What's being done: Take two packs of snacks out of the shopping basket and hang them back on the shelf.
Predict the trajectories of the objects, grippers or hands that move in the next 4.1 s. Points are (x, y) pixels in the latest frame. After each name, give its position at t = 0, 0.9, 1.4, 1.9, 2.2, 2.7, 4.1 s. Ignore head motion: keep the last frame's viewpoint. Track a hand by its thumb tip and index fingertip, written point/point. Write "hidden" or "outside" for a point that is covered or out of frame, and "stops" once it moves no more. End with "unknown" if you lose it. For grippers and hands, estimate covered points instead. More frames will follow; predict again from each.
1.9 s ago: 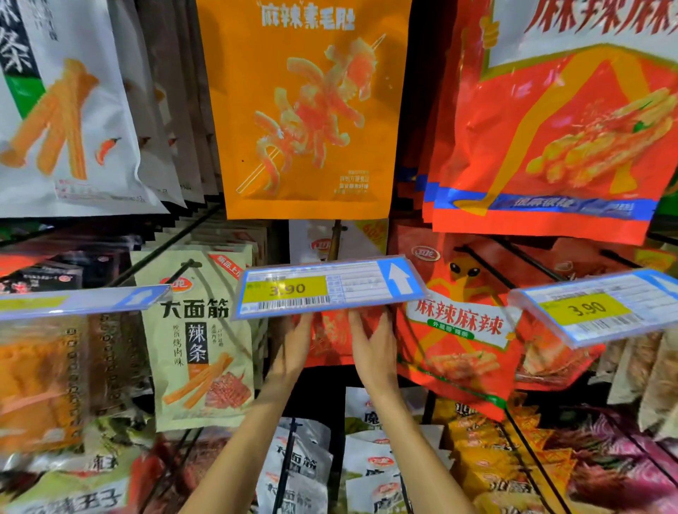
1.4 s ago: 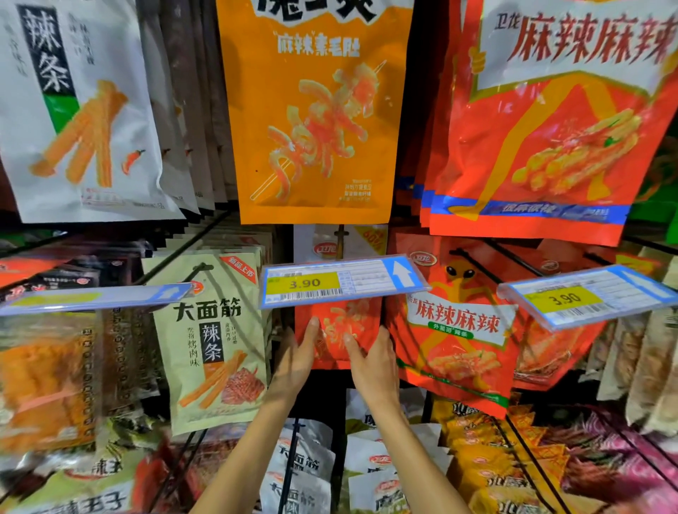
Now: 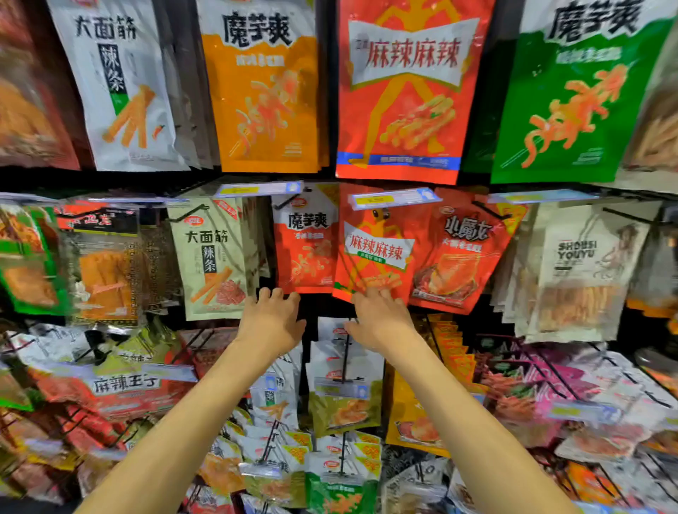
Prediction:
left hand: (306, 316)/(293, 292) (335, 242)/(329, 230) unknown
right hand: (349, 319)/(356, 297) (407, 245)/(427, 244) unknown

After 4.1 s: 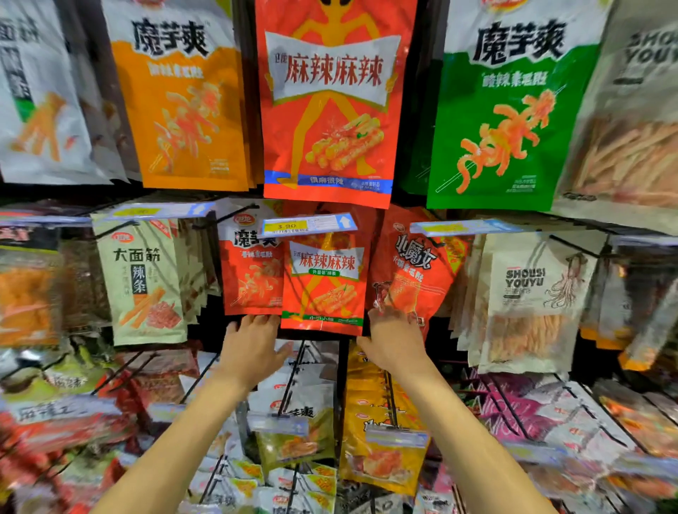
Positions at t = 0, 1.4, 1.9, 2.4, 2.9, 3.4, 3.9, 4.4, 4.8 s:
red hotpot vegetarian tripe pack: (415, 270) (419, 276) (411, 283) (404, 273) stops
left hand: (293, 341)/(277, 319) (389, 279)/(366, 262) unknown
right hand: (361, 335)/(373, 317) (437, 278)/(433, 282) (442, 267)/(434, 274) (436, 267)/(429, 280) (420, 296)/(419, 302) (418, 296)/(420, 302) (421, 298)/(423, 305) (426, 338)/(434, 328) (467, 369)/(469, 349)

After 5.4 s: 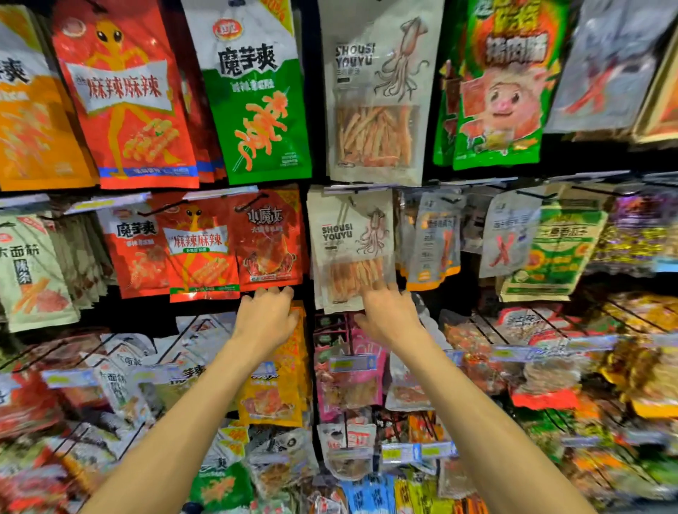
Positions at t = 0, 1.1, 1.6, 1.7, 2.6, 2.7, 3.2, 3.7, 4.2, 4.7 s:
left hand: (297, 306)/(289, 288) (324, 223)/(303, 219) (323, 202)/(322, 200) (324, 198)/(320, 199) (326, 254)/(318, 257) (325, 252)/(318, 256) (325, 253)/(312, 258) (330, 261)/(322, 261) (328, 317)/(305, 303) (386, 328)/(366, 309)
right hand: (358, 311)/(366, 293) (364, 221)/(389, 218) (371, 212)/(368, 216) (371, 215)/(370, 217) (364, 266)/(379, 259) (365, 264)/(383, 259) (363, 263)/(381, 255) (364, 266)/(375, 265) (384, 324)/(393, 304) (438, 326)/(445, 302)

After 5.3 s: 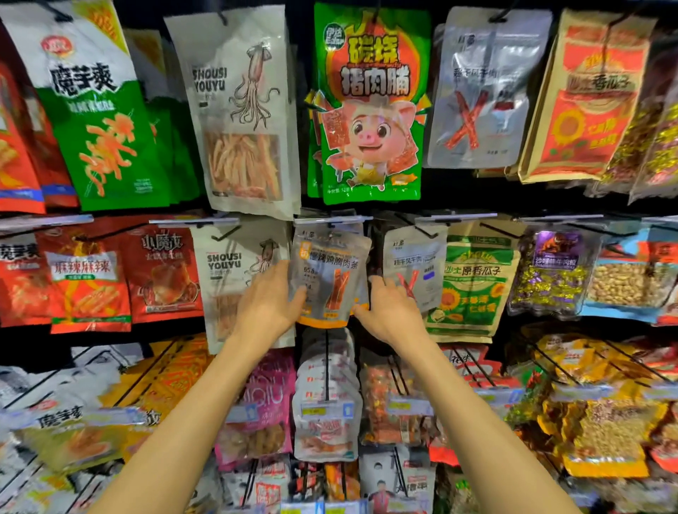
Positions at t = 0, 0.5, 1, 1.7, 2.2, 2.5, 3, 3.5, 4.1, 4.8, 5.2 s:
left hand: (302, 285)/(286, 264) (316, 256)/(296, 237) (315, 240)/(305, 240) (309, 276)/(298, 275) (314, 273)/(307, 276) (313, 272)/(307, 280) (312, 282)/(304, 278) (330, 330)/(303, 324) (383, 345)/(358, 321) (405, 250)/(386, 263) (387, 244)/(387, 255)
right hand: (356, 303)/(373, 281) (342, 264)/(363, 247) (344, 254)/(353, 270) (338, 269)/(351, 270) (334, 279)/(344, 276) (336, 283)/(346, 273) (338, 283)/(353, 272) (366, 335)/(371, 312) (431, 340)/(435, 313) (434, 259)/(439, 256) (417, 254)/(422, 266)

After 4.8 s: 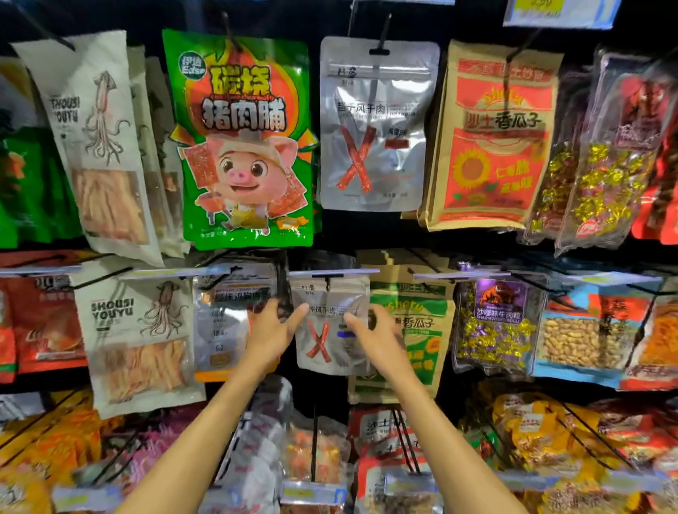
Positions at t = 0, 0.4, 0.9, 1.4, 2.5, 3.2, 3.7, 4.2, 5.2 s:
silver beef jerky pack: (331, 323) (321, 319) (323, 317) (322, 309) (328, 312) (331, 295) stops
left hand: (311, 300)/(298, 313) (305, 290)/(306, 301) (311, 307)/(303, 324) (304, 310)/(304, 308) (302, 357)/(295, 370) (341, 394)/(328, 366) (381, 334)/(364, 317) (373, 300)/(350, 296) (372, 298)/(370, 308)
right hand: (346, 311)/(362, 305) (336, 302)/(338, 317) (335, 319)/(344, 338) (333, 321)/(342, 343) (351, 353)/(363, 370) (404, 399)/(410, 367) (438, 350)/(450, 327) (430, 300)/(443, 307) (438, 290)/(434, 299)

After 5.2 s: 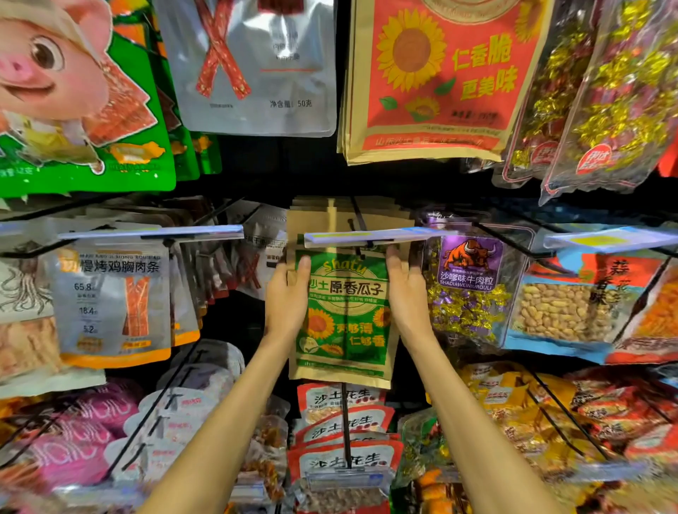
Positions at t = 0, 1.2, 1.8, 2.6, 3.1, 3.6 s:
left hand: (307, 259)/(309, 271) (306, 315)/(305, 317) (325, 357)/(303, 336) (449, 370)/(422, 336) (458, 297)/(426, 265) (454, 290)/(419, 281)
right hand: (390, 250)/(391, 259) (377, 316)/(380, 308) (421, 367)/(433, 338) (526, 378)/(530, 345) (513, 300)/(523, 288) (500, 269)/(515, 295)

